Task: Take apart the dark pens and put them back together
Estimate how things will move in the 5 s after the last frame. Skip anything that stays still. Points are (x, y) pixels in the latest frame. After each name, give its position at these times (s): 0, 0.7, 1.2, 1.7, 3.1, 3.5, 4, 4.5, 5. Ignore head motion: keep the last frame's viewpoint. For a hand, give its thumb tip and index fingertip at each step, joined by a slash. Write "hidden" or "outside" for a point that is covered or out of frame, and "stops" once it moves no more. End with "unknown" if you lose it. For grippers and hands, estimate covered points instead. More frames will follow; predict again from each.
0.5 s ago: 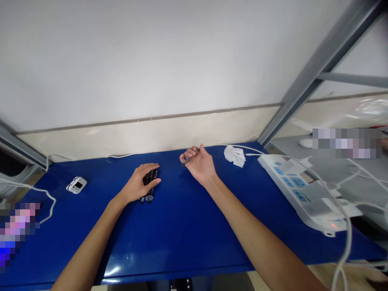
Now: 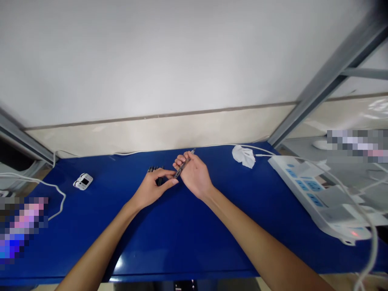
dark gel pen: (184, 164) (167, 162) (169, 177) (158, 186) stops
left hand: (176, 180)/(177, 174) (157, 164)/(157, 158) (162, 174)/(162, 162) (163, 174)/(167, 166) (120, 151)/(127, 153) (122, 152)/(127, 154) (125, 152)/(129, 154) stops
right hand: (188, 151)/(189, 157) (172, 164)/(166, 162) (167, 188)/(166, 183) (157, 205)/(158, 183) (203, 148)/(205, 160) (202, 148)/(204, 161) stops

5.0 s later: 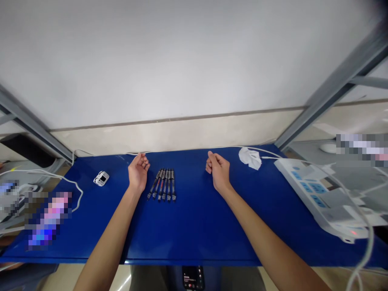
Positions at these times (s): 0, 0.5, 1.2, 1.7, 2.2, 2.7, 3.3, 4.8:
dark gel pen: (155, 184) (155, 184) (159, 185) (155, 185) (152, 183) (150, 162) (166, 160) (176, 168)
left hand: (140, 153)/(143, 155) (149, 155)/(150, 159) (165, 181)/(157, 187) (155, 181)/(151, 186) (156, 178)/(149, 184) (155, 162)/(152, 162) (164, 160)/(165, 160) (176, 170)/(175, 162)
right hand: (209, 152)/(211, 163) (209, 151)/(211, 163) (207, 153)/(209, 164) (206, 153)/(209, 165) (206, 153)/(209, 165) (206, 153)/(209, 165) (205, 153)/(208, 165) (186, 171)/(183, 173)

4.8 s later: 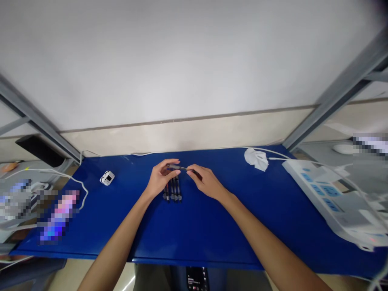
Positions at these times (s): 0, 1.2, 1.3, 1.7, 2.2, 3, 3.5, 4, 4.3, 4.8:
left hand: (180, 171)/(179, 162) (180, 175)/(181, 174) (180, 174)/(182, 174) (181, 175)/(183, 175) (181, 175)/(184, 174) (180, 174)/(183, 169) (178, 172)/(179, 169) stops
right hand: (190, 172)/(187, 173) (188, 176)/(187, 176) (188, 176)/(186, 175) (188, 174)/(185, 176) (188, 176)/(188, 177) (191, 172)/(186, 170) (194, 169)/(189, 167) (198, 166)/(192, 165) stops

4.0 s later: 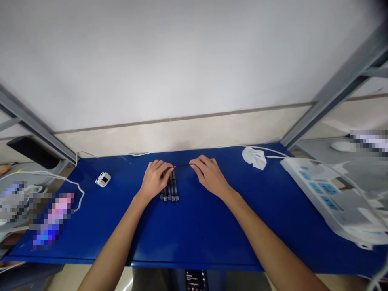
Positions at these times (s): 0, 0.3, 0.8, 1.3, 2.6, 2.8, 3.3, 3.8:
dark gel pen: (182, 166) (181, 166) (181, 166) (181, 170) stops
left hand: (172, 169)/(173, 167) (173, 170)/(174, 168) (172, 169)/(174, 168) (178, 174)/(179, 171) stops
right hand: (195, 166)/(189, 165) (194, 166)/(188, 165) (193, 166)/(189, 165) (187, 173)/(182, 169) (185, 176)/(182, 174) (185, 175)/(183, 177) (185, 176)/(183, 178) (187, 173)/(184, 175)

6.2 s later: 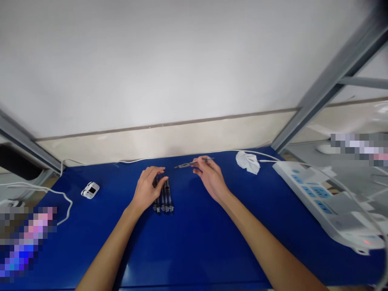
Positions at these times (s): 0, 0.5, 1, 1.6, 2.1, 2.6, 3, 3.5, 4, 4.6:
dark gel pen: (190, 164) (215, 170) (218, 170) (202, 162) (186, 184) (186, 190) (185, 195) stops
dark gel pen: (155, 201) (155, 201) (159, 195) (153, 195) (145, 197) (143, 181) (163, 176) (170, 178) stops
left hand: (166, 178)/(165, 169) (158, 175)/(154, 172) (159, 175)/(156, 176) (156, 178)/(154, 178) (151, 181)/(153, 177) (147, 167)/(149, 164) (155, 169)/(155, 166) (166, 174)/(168, 171) (166, 174)/(167, 172) (165, 172)/(164, 177)
right hand: (199, 159)/(197, 162) (226, 150)/(222, 167) (232, 151)/(229, 169) (212, 151)/(199, 157) (185, 184)/(185, 182) (184, 183)/(184, 181) (184, 176)/(179, 177) (180, 179)/(179, 184) (179, 181)/(181, 185) (177, 181)/(179, 183)

